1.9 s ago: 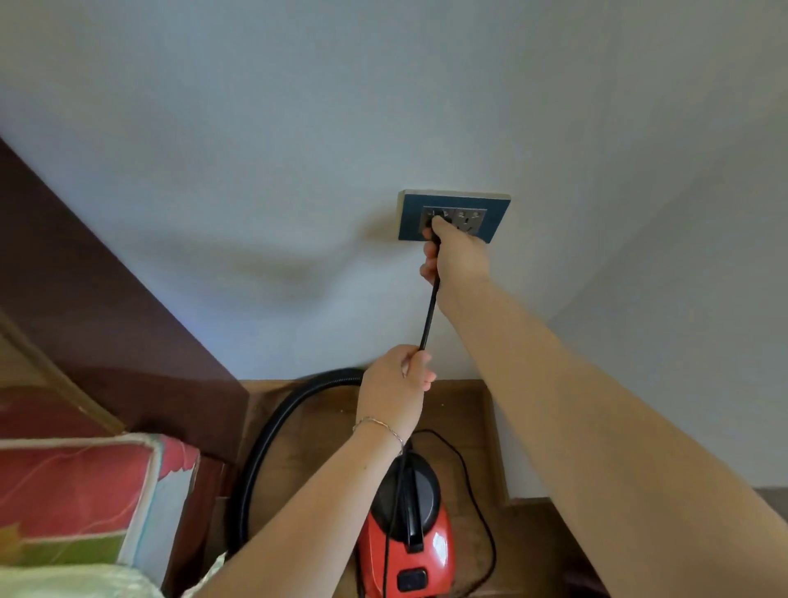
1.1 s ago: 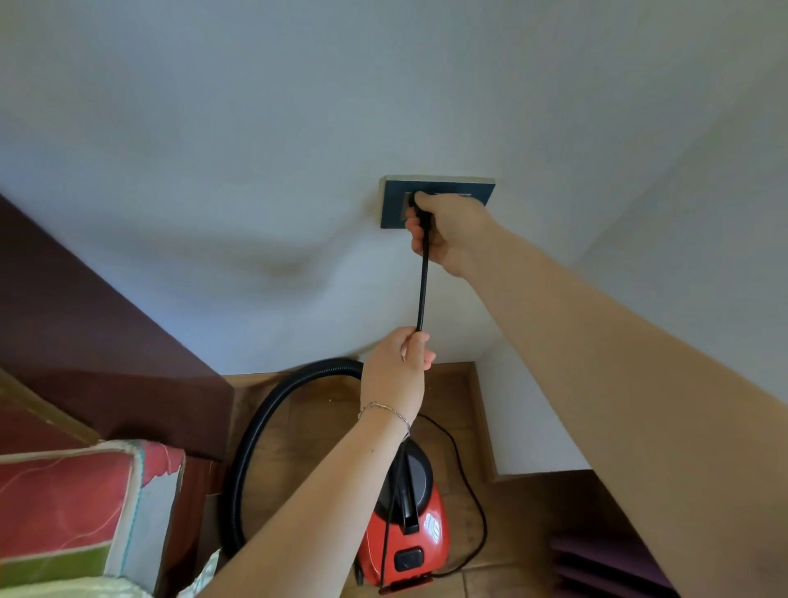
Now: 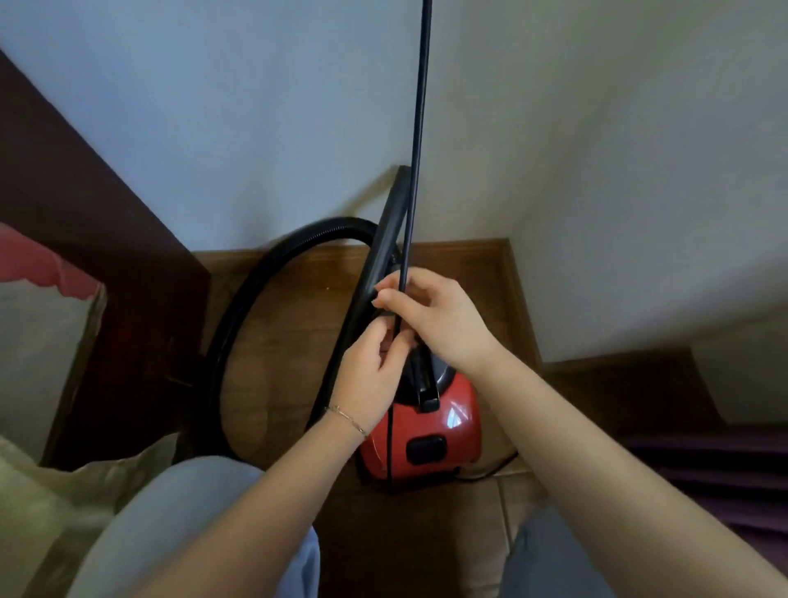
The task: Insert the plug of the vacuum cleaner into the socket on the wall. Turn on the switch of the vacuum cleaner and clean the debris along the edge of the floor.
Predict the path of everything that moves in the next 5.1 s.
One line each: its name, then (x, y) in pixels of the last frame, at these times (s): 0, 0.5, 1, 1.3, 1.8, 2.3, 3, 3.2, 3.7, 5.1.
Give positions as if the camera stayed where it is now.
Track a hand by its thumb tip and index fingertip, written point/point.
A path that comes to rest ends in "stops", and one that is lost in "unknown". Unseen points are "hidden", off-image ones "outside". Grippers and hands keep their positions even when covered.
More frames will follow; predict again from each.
black power cord with plug: (411, 210) (403, 248) (399, 255) (401, 260) (382, 256) (381, 260) (415, 265) (431, 268) (397, 218) (414, 173)
black vacuum wand with hose: (369, 277) (369, 277) (369, 277) (369, 277) (369, 277) (369, 277) (369, 277) (369, 277) (369, 277) (374, 296)
red and black vacuum cleaner body: (421, 407) (421, 407) (421, 407) (421, 407) (421, 407) (424, 388) (427, 385) (427, 383) (429, 380) (433, 393)
left hand: (410, 329)/(418, 325) (403, 449)/(401, 465) (409, 441)/(412, 469) (412, 440)/(419, 465) (411, 484)/(419, 485) (383, 443)/(408, 448) (378, 424)/(392, 428) (375, 420)/(386, 431) (376, 440)/(398, 445) (350, 389)/(339, 394)
right hand: (381, 291)/(377, 291) (392, 425)/(382, 411) (411, 496)/(400, 477) (396, 487)/(398, 477) (427, 458)/(428, 464) (424, 458)/(425, 470) (479, 461)/(477, 478) (505, 456)/(500, 470) (416, 489)/(405, 488) (353, 376)/(351, 398)

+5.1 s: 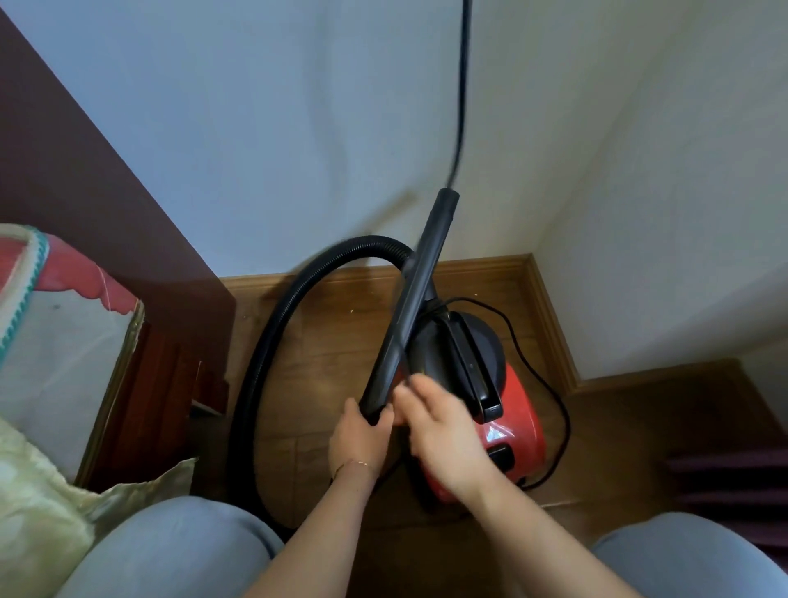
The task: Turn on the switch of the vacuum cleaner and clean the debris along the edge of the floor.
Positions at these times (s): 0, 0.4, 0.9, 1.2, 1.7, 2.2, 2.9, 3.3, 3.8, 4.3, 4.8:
black power cord with plug: (454, 173) (531, 208) (430, 185) stops
black vacuum wand with hose: (409, 306) (448, 304) (522, 282) (578, 300) (684, 290) outside hidden hidden hidden outside (718, 587)
left hand: (382, 409)/(372, 415) (400, 427)/(389, 427) (412, 409)/(404, 385) (430, 425)/(408, 387) (440, 441)/(404, 438) (512, 520)/(444, 521) unknown
right hand: (394, 386)/(393, 409) (485, 334)/(491, 306) (469, 339)/(470, 316) (513, 340)/(511, 326) (567, 331)/(583, 324) (745, 418)/(723, 414) unknown

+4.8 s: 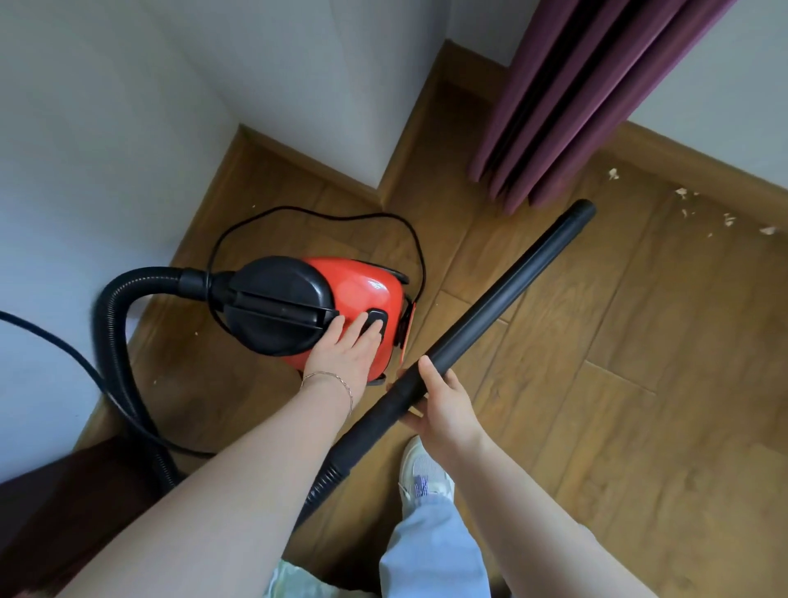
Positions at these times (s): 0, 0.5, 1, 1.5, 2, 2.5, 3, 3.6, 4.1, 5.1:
black vacuum wand with hose: (483, 314) (494, 327) (523, 335) (547, 350) (603, 316) (646, 273) (633, 242) (637, 259) (672, 274) (737, 295)
left hand: (356, 365)/(381, 323) (358, 364)/(382, 319) (370, 362)/(383, 321) (360, 360)/(380, 321) (526, 435)/(522, 390) (574, 388)/(569, 339) (605, 339)/(589, 301) (607, 362)/(593, 315) (640, 361)/(627, 319) (679, 409)/(668, 355)
right hand: (416, 358)/(410, 364) (430, 371)/(422, 375) (456, 375)/(445, 381) (484, 382)/(470, 392) (534, 356)/(517, 370) (586, 340)/(585, 331) (595, 292)/(592, 291) (600, 300)/(595, 303) (634, 304)/(630, 309) (684, 325)/(693, 322)

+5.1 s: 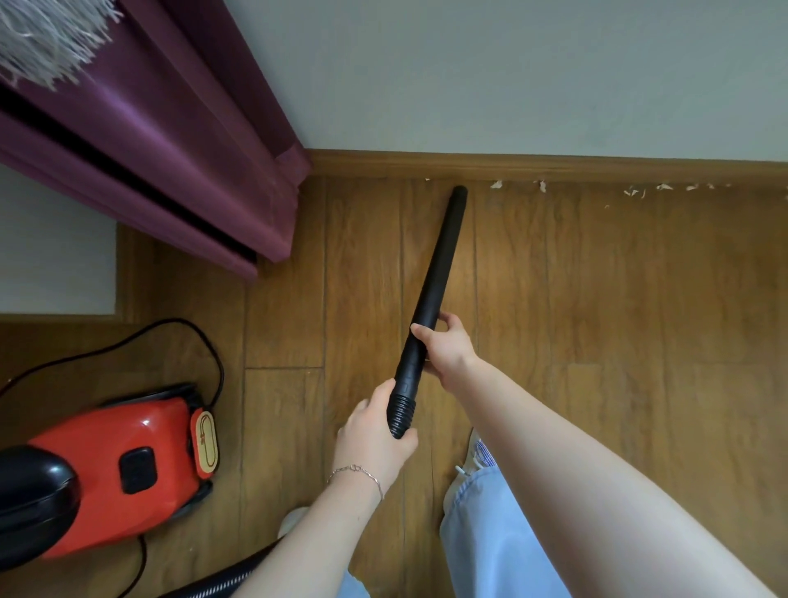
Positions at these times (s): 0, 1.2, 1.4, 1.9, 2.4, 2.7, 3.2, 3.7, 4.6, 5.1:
black vacuum wand with hose: (435, 286) (418, 275) (419, 275) (419, 275) (452, 274) (490, 272) (526, 273) (541, 264) (609, 272) (643, 256)
left hand: (412, 420)/(395, 369) (429, 413)/(403, 366) (435, 414)/(404, 366) (447, 415)/(414, 370) (467, 405)/(437, 355) (492, 398)/(464, 348) (522, 392)/(497, 341) (532, 386)/(509, 337) (588, 387)/(569, 340) (624, 361)/(604, 318)
right hand: (413, 328)/(433, 313) (405, 315)/(419, 296) (407, 316)/(423, 297) (414, 317)/(428, 295) (444, 310)/(451, 296) (475, 307)/(476, 298) (506, 305)/(506, 298) (520, 299)/(521, 290) (577, 305)/(579, 297) (611, 284)/(607, 280)

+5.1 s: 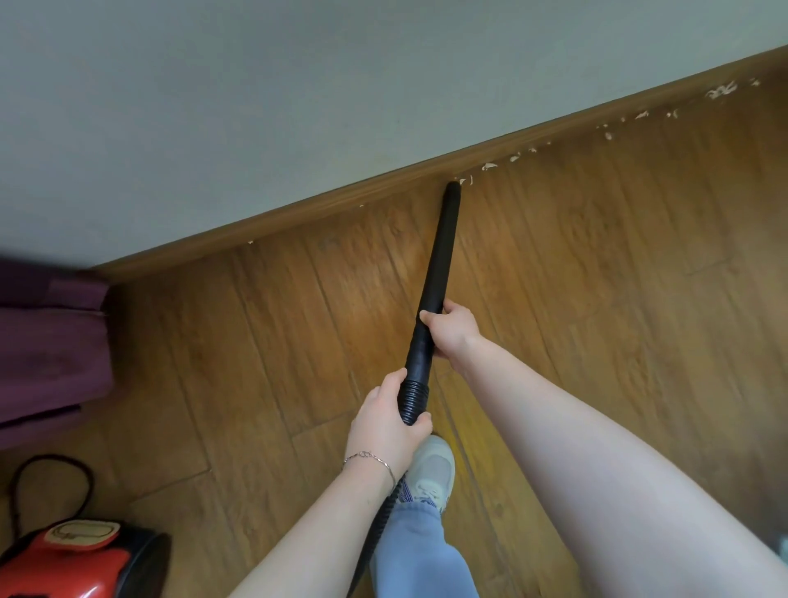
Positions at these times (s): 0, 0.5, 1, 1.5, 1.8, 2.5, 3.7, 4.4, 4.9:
black vacuum wand with hose: (435, 281) (445, 261) (460, 236) (486, 220) (495, 213) (550, 199) (583, 216) (587, 223) (594, 210)
left hand: (427, 407)/(409, 362) (435, 386)/(419, 344) (438, 353)/(425, 312) (459, 325)/(449, 289) (461, 317)/(453, 281) (528, 298)/(516, 264) (650, 340)/(606, 308) (625, 344)/(586, 306) (647, 330)/(602, 292)
right hand: (422, 313)/(427, 303) (431, 296)/(434, 290) (442, 272)/(447, 268) (462, 251)/(470, 250) (468, 244)/(476, 242) (520, 230)/(526, 229) (572, 262)/(568, 251) (573, 264)/(570, 251) (580, 255)/(573, 246)

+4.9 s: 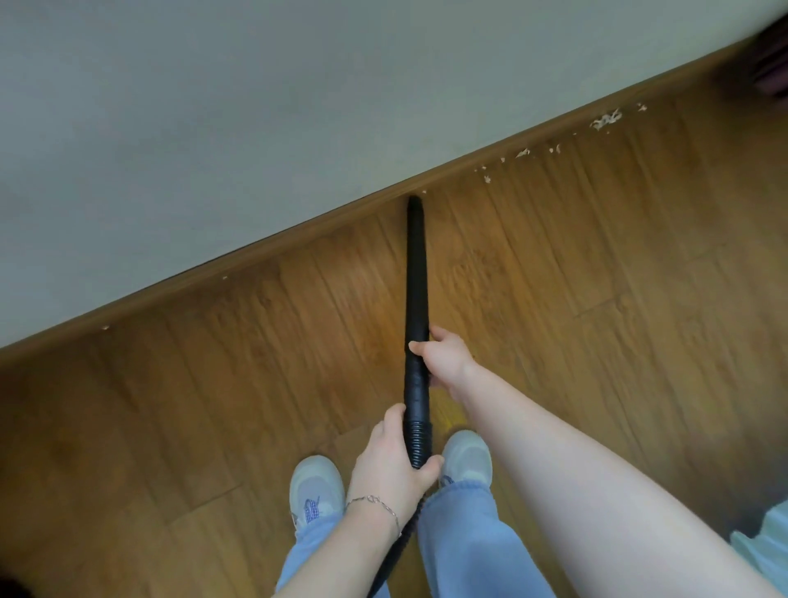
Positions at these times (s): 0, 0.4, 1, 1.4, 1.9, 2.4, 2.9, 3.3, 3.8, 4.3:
black vacuum wand with hose: (417, 302) (450, 293) (495, 283) (491, 288) (527, 261) (566, 241) (583, 226) (580, 222) (550, 247) (615, 209)
left hand: (442, 450)/(412, 400) (502, 433)/(460, 388) (580, 408)/(529, 370) (582, 409)/(531, 370) (588, 381)/(543, 336) (610, 355)/(573, 316) (603, 337)/(578, 303) (604, 340)/(577, 305) (600, 373)/(567, 336) (640, 320)/(615, 282)
right hand: (411, 346)/(415, 328) (447, 335)/(445, 317) (495, 321)/(487, 301) (494, 323)/(490, 298) (522, 300)/(514, 286) (555, 277)/(546, 269) (566, 260)/(562, 251) (562, 260)/(556, 251) (538, 288)/(536, 269) (594, 247)/(587, 238)

